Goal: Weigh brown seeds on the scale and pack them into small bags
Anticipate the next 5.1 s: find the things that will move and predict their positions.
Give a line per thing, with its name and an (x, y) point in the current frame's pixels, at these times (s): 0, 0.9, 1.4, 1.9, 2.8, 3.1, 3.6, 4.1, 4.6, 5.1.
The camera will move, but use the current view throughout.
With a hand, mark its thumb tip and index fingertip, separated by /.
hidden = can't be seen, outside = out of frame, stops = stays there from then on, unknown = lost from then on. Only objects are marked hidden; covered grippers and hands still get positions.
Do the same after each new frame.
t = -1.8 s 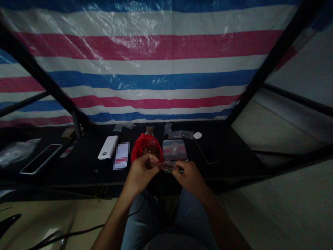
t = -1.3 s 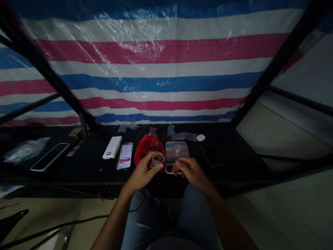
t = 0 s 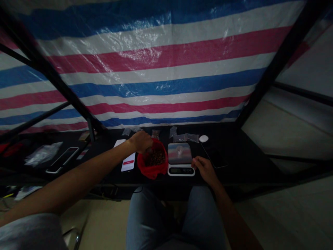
small clear zip bag: (149, 149) (149, 149) (163, 130) (160, 139) stops
small clear zip bag: (156, 133) (156, 133) hidden hidden (168, 173) (170, 175) (173, 177) (173, 179) (174, 182) (170, 182)
left hand: (146, 152)/(147, 149) (147, 152)/(147, 150) (166, 135)/(164, 129) unknown
right hand: (192, 158)/(193, 166) (193, 158)/(193, 167) (193, 157)/(193, 166) (194, 156)/(194, 165) (170, 183)/(172, 186) (172, 183)/(168, 184) (173, 184)/(173, 188) (173, 183)/(173, 192) (176, 184)/(177, 193) (176, 180)/(178, 190)

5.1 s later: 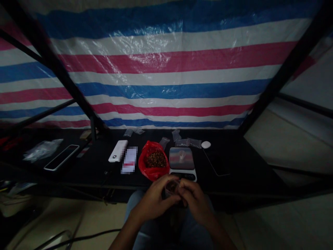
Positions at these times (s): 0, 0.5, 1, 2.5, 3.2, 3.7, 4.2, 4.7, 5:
small clear zip bag: (172, 187) (136, 141) (106, 128) (151, 152) (156, 134) (165, 136) stops
left hand: (179, 199)/(179, 179) (139, 137)/(139, 132) (116, 126)/(115, 121) (147, 157)/(149, 151) (158, 139)/(158, 134) (168, 140)/(165, 131) (155, 165)/(161, 156) (154, 159)/(159, 158) (154, 159)/(158, 159)
right hand: (179, 187)/(180, 197) (195, 163)/(196, 174) (194, 164)/(195, 176) (195, 165)/(194, 176) (195, 164)/(195, 175) stops

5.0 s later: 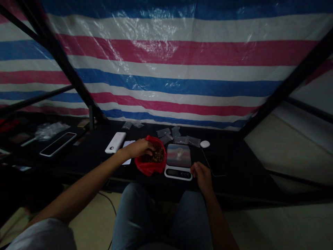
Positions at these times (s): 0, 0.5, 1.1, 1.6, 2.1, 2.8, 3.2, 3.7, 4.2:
small portion of brown seeds: hidden (161, 149) (180, 149) stops
left hand: (152, 154)/(156, 154) (162, 150)/(166, 151) (182, 151)/(181, 155) (181, 153)/(184, 154) (178, 150)/(189, 152) (155, 158)/(158, 155) (156, 154)/(160, 156) (159, 154)/(162, 157) (183, 149)/(186, 148)

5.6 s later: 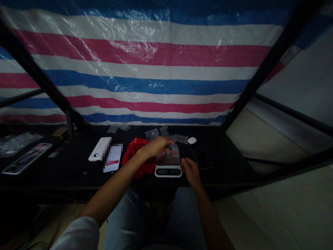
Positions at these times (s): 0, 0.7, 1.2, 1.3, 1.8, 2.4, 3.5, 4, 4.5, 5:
left hand: (170, 151)/(176, 146) (164, 144)/(169, 143) (164, 144)/(169, 142) (166, 144)/(170, 141) (149, 151)/(152, 149) (143, 158)/(147, 158) (169, 149)/(171, 153) unknown
right hand: (182, 158)/(182, 169) (182, 158)/(182, 168) (182, 155)/(180, 157) (179, 152)/(177, 153) (173, 147)/(171, 148) (173, 146)/(171, 147) (179, 155)/(177, 158) (179, 155)/(177, 158) (179, 155)/(177, 158) (175, 150)/(173, 148)

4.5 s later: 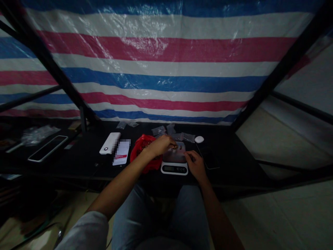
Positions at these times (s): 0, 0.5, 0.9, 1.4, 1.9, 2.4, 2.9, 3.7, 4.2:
left hand: (175, 146)/(177, 150) (168, 143)/(172, 145) (150, 151)/(154, 150) (157, 150)/(159, 151) (167, 149)/(169, 148) (171, 148)/(172, 147) (167, 146)/(170, 144) (173, 144)/(175, 146) (168, 146)/(170, 147)
right hand: (185, 153)/(183, 156) (181, 147)/(180, 146) (179, 148)/(175, 149) (181, 145)/(179, 147) (174, 148)/(170, 150) (175, 147)/(172, 147) (180, 138)/(178, 138) (181, 140)/(178, 141) (175, 143)/(173, 142)

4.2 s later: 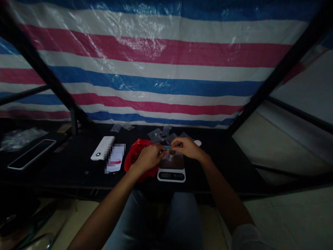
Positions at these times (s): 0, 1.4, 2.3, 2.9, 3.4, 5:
small clear zip bag: (171, 138) (175, 134) (163, 155) (164, 153) (160, 149) hidden
small portion of brown seeds: (172, 152) (172, 152) (173, 152) (171, 152) (163, 149) hidden
left hand: (165, 151)/(167, 152) (177, 136)/(178, 130) (163, 159)/(163, 141) (166, 158)/(164, 140) (166, 155)/(160, 137) unknown
right hand: (172, 149)/(171, 147) (188, 166)/(185, 166) (174, 157)/(175, 148) (172, 156)/(169, 150) (168, 151)/(161, 150) (184, 157)/(183, 155)

